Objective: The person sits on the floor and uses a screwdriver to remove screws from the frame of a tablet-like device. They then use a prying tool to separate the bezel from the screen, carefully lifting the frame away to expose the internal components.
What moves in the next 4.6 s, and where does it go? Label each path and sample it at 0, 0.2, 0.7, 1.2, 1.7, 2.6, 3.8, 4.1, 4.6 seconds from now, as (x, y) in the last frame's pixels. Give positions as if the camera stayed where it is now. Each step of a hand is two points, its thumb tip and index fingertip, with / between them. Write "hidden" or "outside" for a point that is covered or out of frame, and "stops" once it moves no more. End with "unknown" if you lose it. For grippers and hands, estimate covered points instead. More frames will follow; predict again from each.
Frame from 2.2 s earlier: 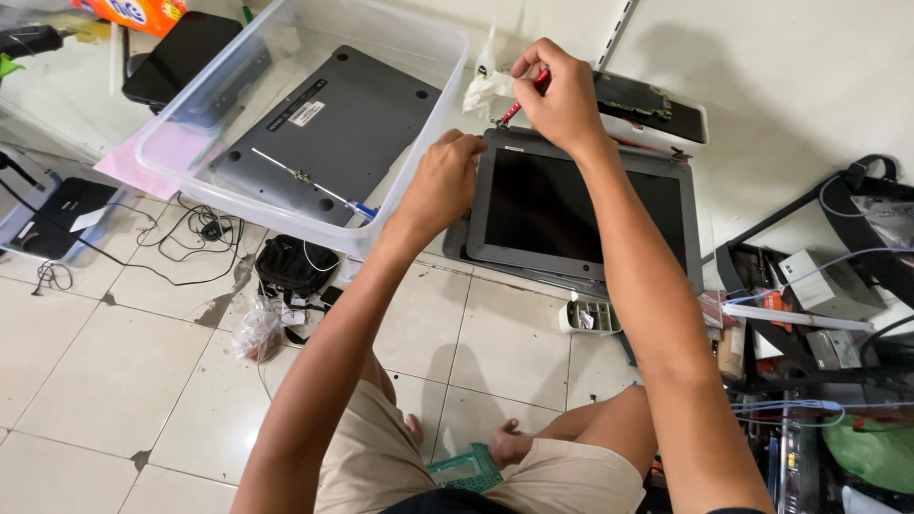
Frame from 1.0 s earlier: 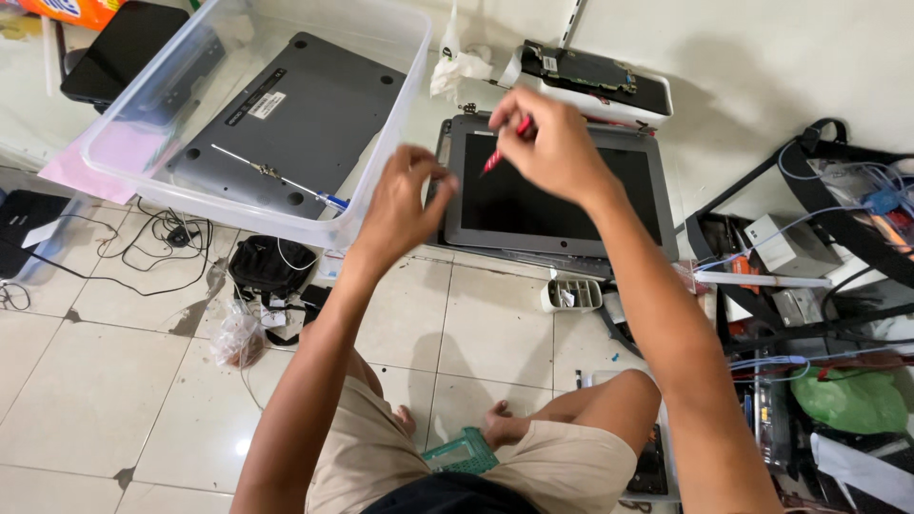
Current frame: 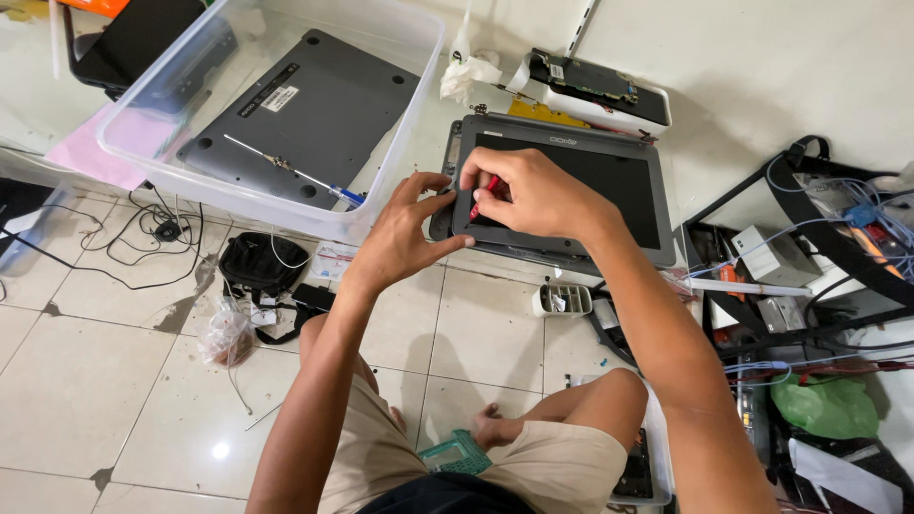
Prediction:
red precision screwdriver: (486, 194) (474, 191) (479, 191) (488, 193) (488, 192) (526, 147) (527, 177) (504, 200) (504, 201)
left hand: (471, 247)/(454, 200) (470, 246)/(468, 209) (470, 245)/(472, 216) (413, 219)/(435, 159) (399, 232)/(428, 197) (404, 224)/(430, 187) (424, 195)/(427, 182) (435, 215)/(438, 213) (475, 238)/(453, 213)
right hand: (480, 197)/(469, 191) (473, 196)/(461, 192) (474, 198)/(464, 191) (482, 198)/(473, 194) (483, 199)/(472, 192) (536, 138)/(527, 131) (530, 169)/(524, 160) (505, 191)/(497, 185) (502, 193)/(494, 187)

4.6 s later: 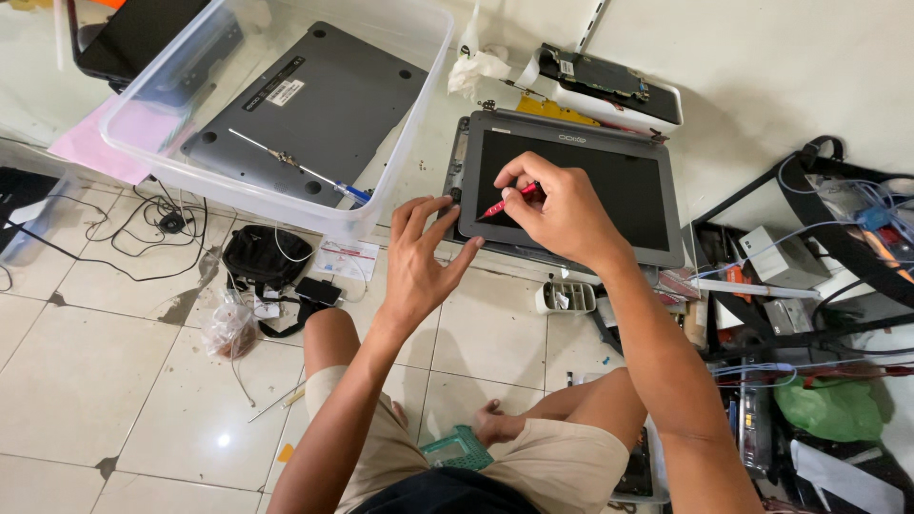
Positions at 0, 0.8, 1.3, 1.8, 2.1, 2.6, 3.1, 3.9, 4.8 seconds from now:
red precision screwdriver: (511, 200) (499, 198) (484, 188) (487, 191) (495, 189) (495, 187) (494, 187) (480, 183) (492, 179)
left hand: (481, 236)/(459, 211) (480, 236)/(459, 210) (477, 242)/(473, 220) (481, 239)/(475, 223) (471, 236)/(475, 220) (467, 236)/(477, 218) (468, 235)/(471, 211) (464, 238)/(471, 214) (447, 220)/(471, 215)
right hand: (510, 191)/(502, 186) (492, 203)/(487, 194) (476, 198)/(471, 201) (488, 199)/(483, 207) (484, 206)/(494, 208) (479, 200)/(499, 209) (483, 202)/(491, 209) (476, 197)/(461, 184) (479, 188)/(472, 173)

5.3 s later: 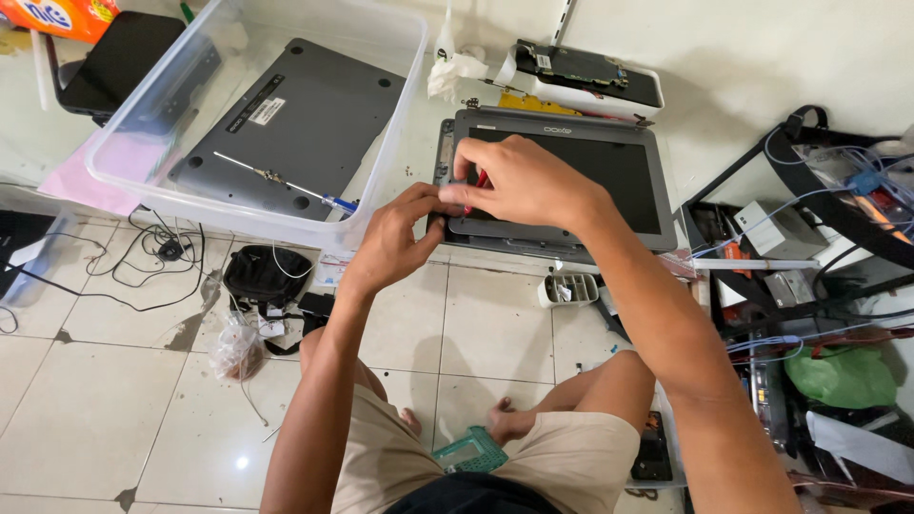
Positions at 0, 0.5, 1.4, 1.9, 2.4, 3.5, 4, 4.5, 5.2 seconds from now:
red precision screwdriver: (480, 183) (482, 184) (593, 198) (627, 206) (702, 198) (683, 247) (712, 256) (701, 256) (686, 236)
laptop screen with gray bezel: (558, 180) (558, 180) (558, 180) (558, 180) (558, 180) (538, 183) stops
left hand: (440, 222)/(455, 216) (440, 223)/(456, 215) (415, 190)/(416, 188) (394, 191)/(398, 191) (427, 182)/(419, 181) (465, 205)/(435, 185) (641, 268)/(639, 243) (651, 266)/(641, 247) (647, 268)/(639, 251)
right hand: (449, 197)/(460, 185) (471, 192)/(468, 181) (603, 193)/(604, 184) (640, 205)/(643, 201) (708, 216)/(710, 194) (690, 268)/(687, 246) (719, 259)/(717, 249) (706, 258)/(706, 255) (680, 245)/(707, 263)

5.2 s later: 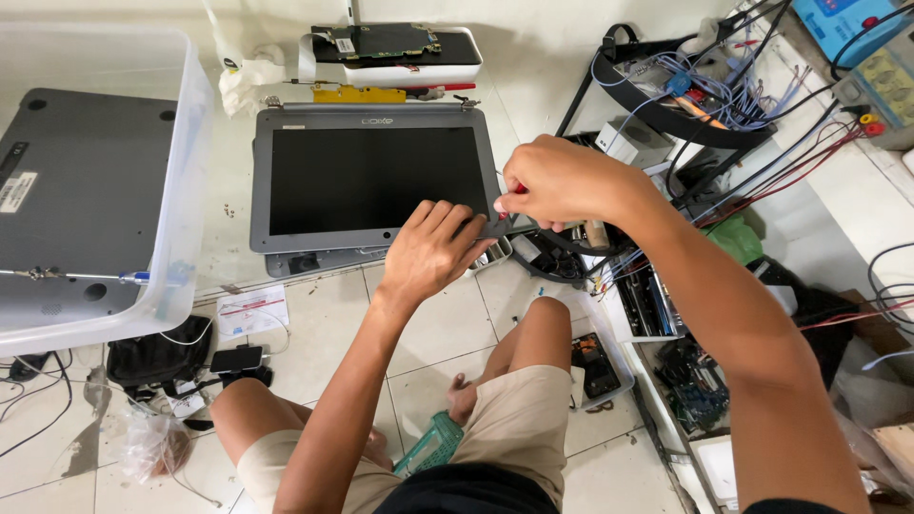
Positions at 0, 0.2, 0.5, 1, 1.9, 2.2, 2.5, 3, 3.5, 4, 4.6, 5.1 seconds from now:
red precision screwdriver: (511, 197) (509, 193) (509, 196) (510, 189) (515, 192) (517, 191) (520, 190) (519, 178) (369, 154) (455, 116) (525, 104) (514, 106)
left hand: (492, 237)/(481, 222) (490, 237)/(480, 222) (491, 236)/(480, 222) (493, 235)/(480, 222) (491, 235)/(479, 221) (491, 236)/(480, 220) (495, 237)/(482, 219) (478, 217)/(477, 212) (230, 228)/(231, 230) (233, 254)/(234, 233) (219, 249)/(236, 239) (226, 247)/(236, 229)
right hand: (510, 207)/(536, 219) (504, 205)/(515, 211) (499, 215)/(499, 212) (499, 194)/(496, 191) (506, 195)/(502, 190) (507, 189)/(501, 188) (518, 195)/(506, 187) (516, 179)/(506, 163) (368, 147)/(365, 135) (455, 110)/(452, 96) (533, 100)/(528, 95) (518, 102)/(512, 104)

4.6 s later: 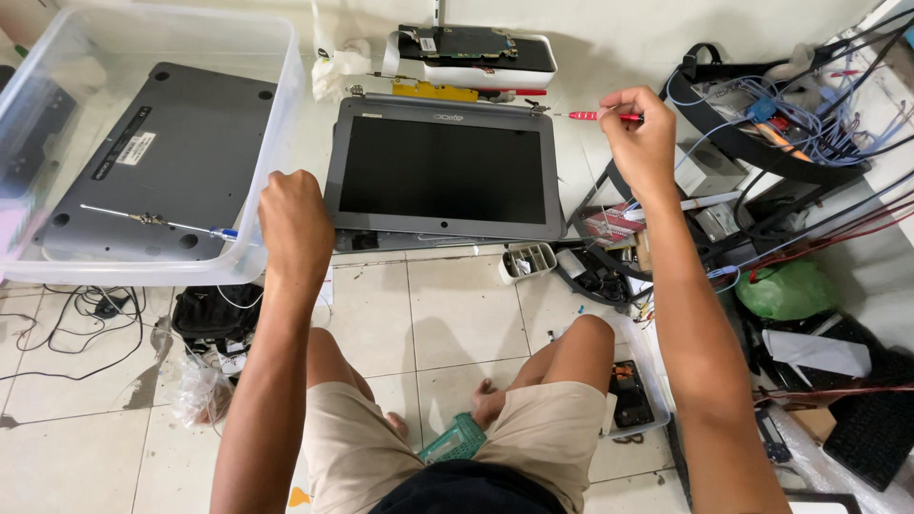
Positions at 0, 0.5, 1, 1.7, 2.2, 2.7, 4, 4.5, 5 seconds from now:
red precision screwdriver: (597, 116) (585, 117) (577, 105) (565, 88) (561, 85) (562, 85) (566, 89) (574, 89) (509, 113)
left hand: (291, 222)/(307, 214) (298, 221)/(309, 206) (526, 181)/(524, 152) (545, 177)/(537, 142) (544, 178)/(536, 143) (543, 178)/(537, 143) (540, 178)/(536, 144) (486, 168)/(487, 147) (454, 140)/(462, 142)
right hand: (605, 113)/(602, 107) (589, 113)/(583, 114) (577, 102)/(574, 106) (557, 89)/(555, 95) (554, 88)/(546, 80) (557, 94)/(550, 76) (541, 78)/(559, 83) (576, 85)/(567, 76) (511, 108)/(507, 97)

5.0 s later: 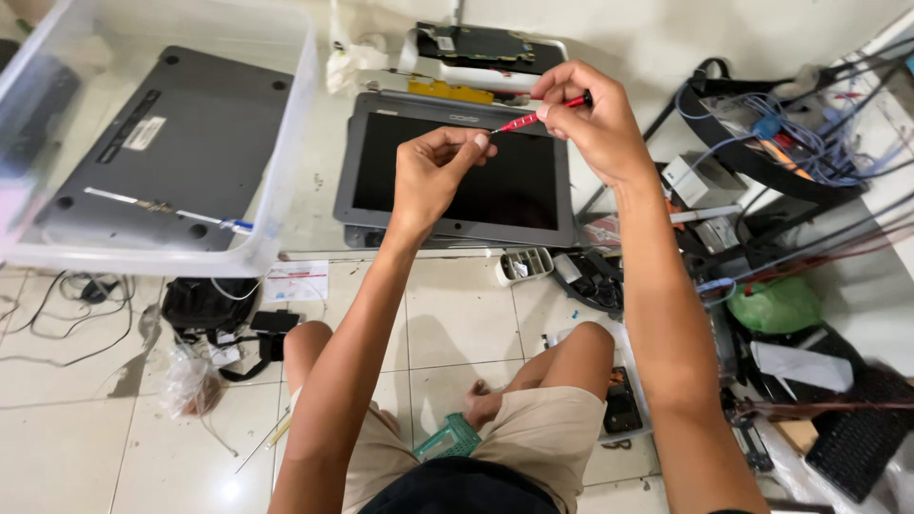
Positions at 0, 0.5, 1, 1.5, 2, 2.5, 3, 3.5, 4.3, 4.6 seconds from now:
red precision screwdriver: (540, 114) (505, 132) (595, 145) (600, 157) (585, 169) stops
left hand: (483, 138)/(489, 140) (312, 164)/(331, 160) (323, 166)/(334, 160) (322, 166)/(332, 158) (321, 168)/(332, 159) (446, 203)/(438, 196) (446, 230)/(440, 213) (453, 230)/(445, 213) (446, 224)/(439, 213) (447, 226)/(444, 205)
right hand: (541, 109)/(537, 99) (512, 124)/(509, 119) (596, 140)/(596, 131) (607, 159)/(602, 143) (582, 164)/(583, 159) (550, 171)/(545, 175) (484, 238)/(483, 222) (470, 240)/(469, 221) (462, 231)/(461, 206) (465, 233)/(466, 204)

